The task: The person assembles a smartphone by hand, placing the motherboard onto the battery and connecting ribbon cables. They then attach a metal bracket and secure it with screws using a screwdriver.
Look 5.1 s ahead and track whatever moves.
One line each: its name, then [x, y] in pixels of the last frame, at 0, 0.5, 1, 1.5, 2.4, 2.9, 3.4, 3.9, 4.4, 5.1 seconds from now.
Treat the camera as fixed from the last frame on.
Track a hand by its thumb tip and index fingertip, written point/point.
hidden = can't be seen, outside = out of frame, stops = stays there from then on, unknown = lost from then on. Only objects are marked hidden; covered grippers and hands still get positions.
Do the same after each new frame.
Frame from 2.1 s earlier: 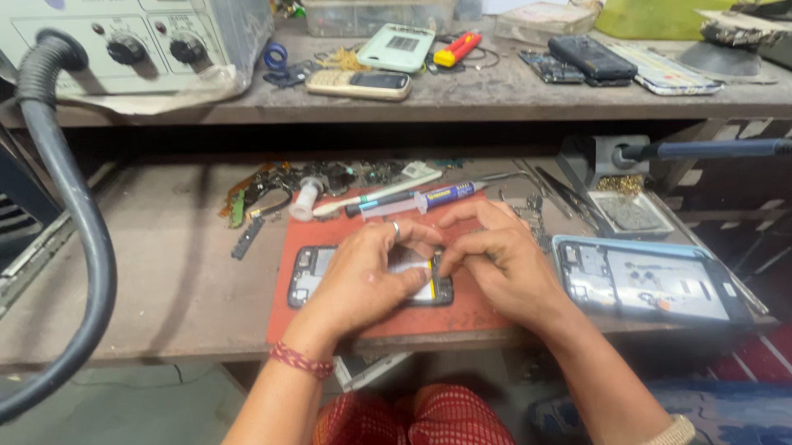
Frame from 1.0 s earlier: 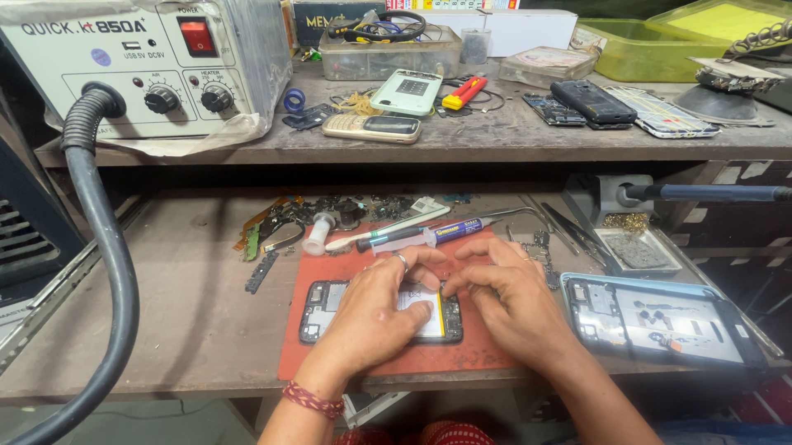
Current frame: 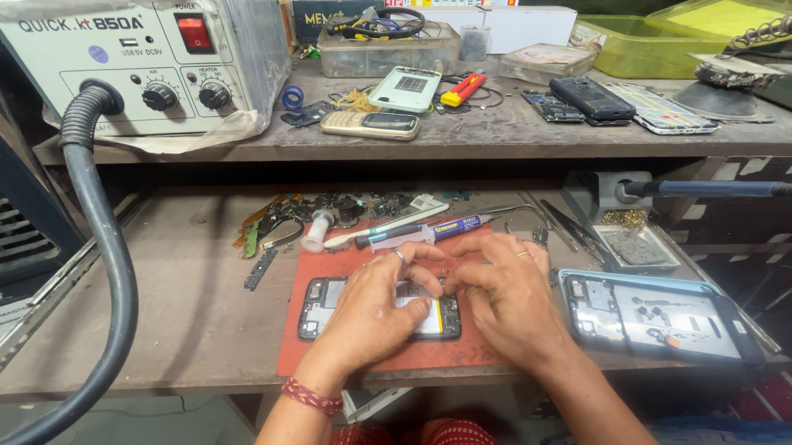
left hand: [424, 304]/[440, 257] [423, 302]/[444, 257] [421, 293]/[455, 255] [405, 290]/[434, 234] [412, 293]/[426, 236] [440, 330]/[449, 252] [316, 206]/[323, 195] [332, 279]/[336, 247] [339, 309]/[338, 261] [327, 279]/[326, 253]
right hand: [473, 287]/[454, 290] [473, 272]/[462, 271] [477, 272]/[464, 273] [473, 285]/[453, 292] [476, 284]/[452, 294] [476, 286]/[456, 296] [492, 264]/[478, 239] [467, 273]/[456, 271] [426, 280]/[419, 274] [427, 290]/[407, 278]

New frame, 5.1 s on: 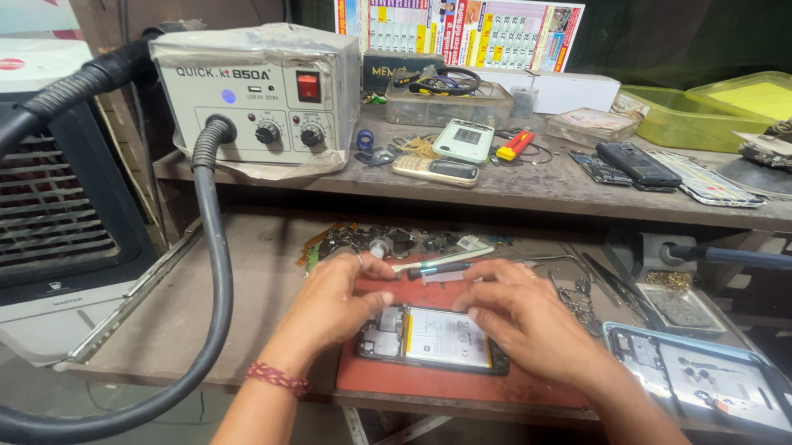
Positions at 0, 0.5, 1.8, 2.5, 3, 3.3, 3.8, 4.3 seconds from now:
left hand: [389, 300]/[388, 276] [441, 338]/[445, 304] [386, 351]/[401, 297] [389, 353]/[395, 303] [386, 351]/[403, 302] [389, 334]/[406, 299] [467, 356]/[468, 313] [463, 357]/[467, 318]
right hand: [480, 320]/[461, 307] [518, 310]/[496, 308] [429, 326]/[395, 323] [448, 322]/[422, 301] [445, 324]/[414, 308] [486, 313]/[455, 306] [523, 321]/[494, 322] [528, 333]/[494, 330]

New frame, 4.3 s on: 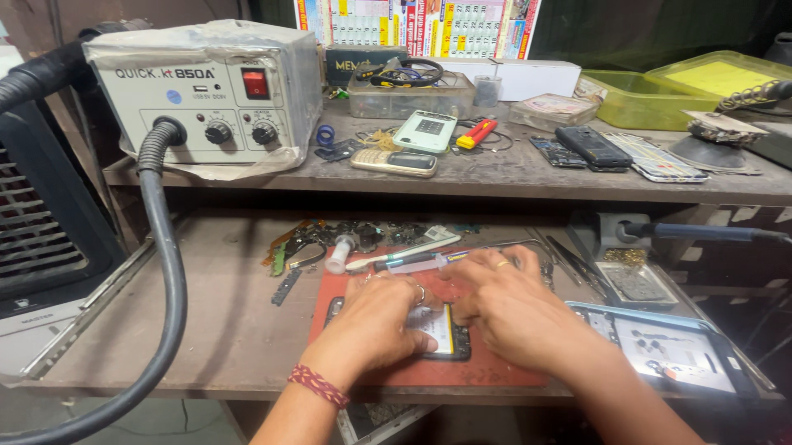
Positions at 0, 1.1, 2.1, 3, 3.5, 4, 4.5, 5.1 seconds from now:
smartphone motherboard with metal shields: hidden [508, 312] [513, 306] [487, 300] [481, 307] [477, 305] [470, 306] [415, 308]
left hand: [427, 349]/[432, 310] [435, 310]/[454, 291] [439, 296]/[441, 270] [424, 263]/[421, 229] [442, 287]/[449, 270] [433, 285]/[434, 273] [378, 263]/[386, 246] [325, 278]/[329, 258]
right hand: [490, 321]/[458, 321] [526, 346]/[489, 285] [519, 287]/[503, 273] [499, 281]/[484, 272] [491, 285]/[476, 276] [486, 286]/[473, 278] [483, 286]/[466, 278] [429, 284]/[414, 276]

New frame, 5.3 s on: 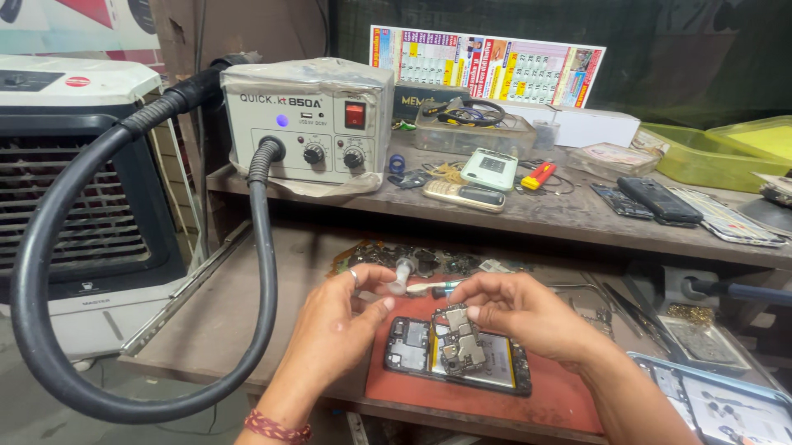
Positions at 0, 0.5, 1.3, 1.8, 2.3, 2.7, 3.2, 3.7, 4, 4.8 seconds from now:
smartphone motherboard with metal shields: [458, 339] [429, 323] [426, 334] [422, 336] [424, 337] [422, 339] [421, 341] [421, 338] [420, 338] [422, 324]
left hand: [389, 303]/[392, 275] [371, 316]/[372, 289] [383, 326]/[383, 316] [376, 315]/[379, 308] [380, 313]/[381, 305] [396, 324]/[388, 320] [392, 335]/[391, 335] [398, 335]/[391, 334] [395, 330]/[390, 331] [404, 322]/[406, 334]
right hand: [471, 319]/[450, 309] [440, 303]/[427, 294] [437, 309]/[422, 304] [437, 314]/[424, 309] [438, 316]/[429, 307] [437, 316]/[429, 307] [438, 321]/[431, 310] [434, 315]/[427, 306] [436, 315]/[428, 305] [438, 304]/[430, 295]

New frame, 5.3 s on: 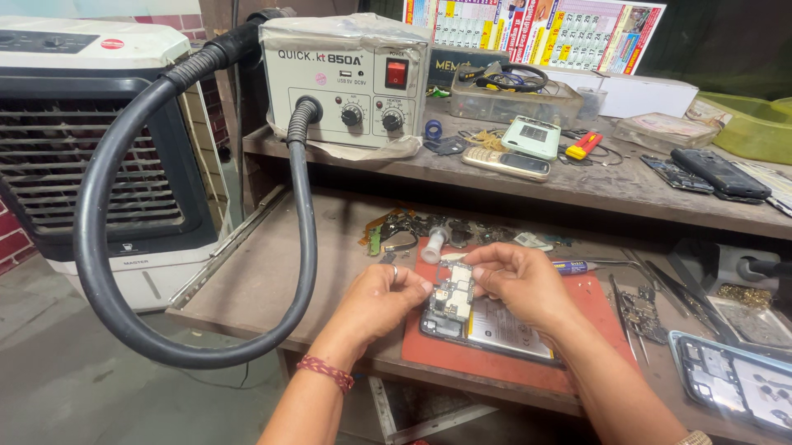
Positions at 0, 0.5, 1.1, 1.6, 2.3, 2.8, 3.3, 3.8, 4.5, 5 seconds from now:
smartphone motherboard with metal shields: [453, 292] [450, 296] [446, 300] [447, 298] [446, 296] [444, 294] [449, 274] [440, 272] [440, 284] [440, 290]
left hand: [428, 288]/[427, 293] [428, 297]/[423, 297] [422, 297]/[420, 302] [422, 295]/[418, 300] [422, 291]/[418, 295] [419, 286]/[423, 290] [415, 276]/[416, 269] [418, 271]/[420, 259] [418, 281]/[412, 257] [419, 285]/[416, 259]
right hand: [475, 274]/[466, 264] [472, 279]/[463, 269] [465, 284]/[461, 274] [466, 279]/[460, 273] [465, 280]/[458, 270] [463, 275]/[458, 273] [472, 261]/[470, 256] [462, 284]/[458, 274] [462, 265]/[456, 259] [452, 274]/[446, 262]

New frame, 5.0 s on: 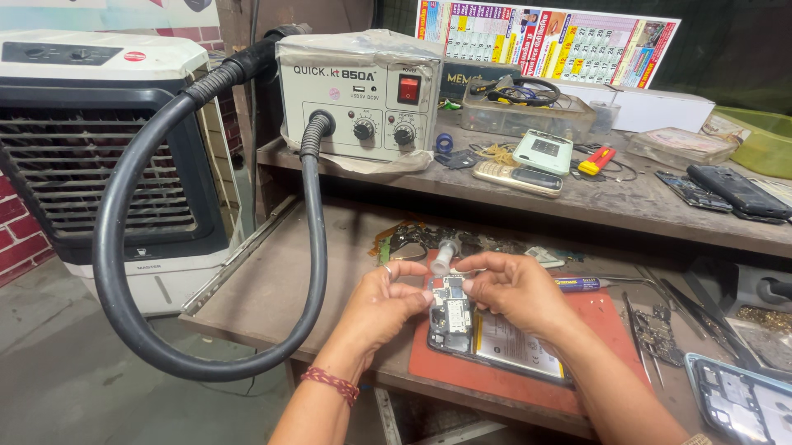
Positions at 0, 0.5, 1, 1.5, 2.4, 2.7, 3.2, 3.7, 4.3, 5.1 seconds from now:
left hand: [429, 299]/[427, 273] [431, 297]/[426, 274] [427, 295]/[421, 271] [425, 297]/[421, 272] [428, 303]/[428, 277] [431, 300]/[437, 290] stops
right hand: [463, 288]/[457, 276] [468, 291]/[463, 281] [479, 288]/[473, 278] [478, 293]/[473, 284] [478, 302]/[474, 291] [474, 302]/[470, 289] [468, 299]/[469, 291] [469, 305]/[471, 292] [479, 293]/[473, 283] [472, 301]/[471, 293]

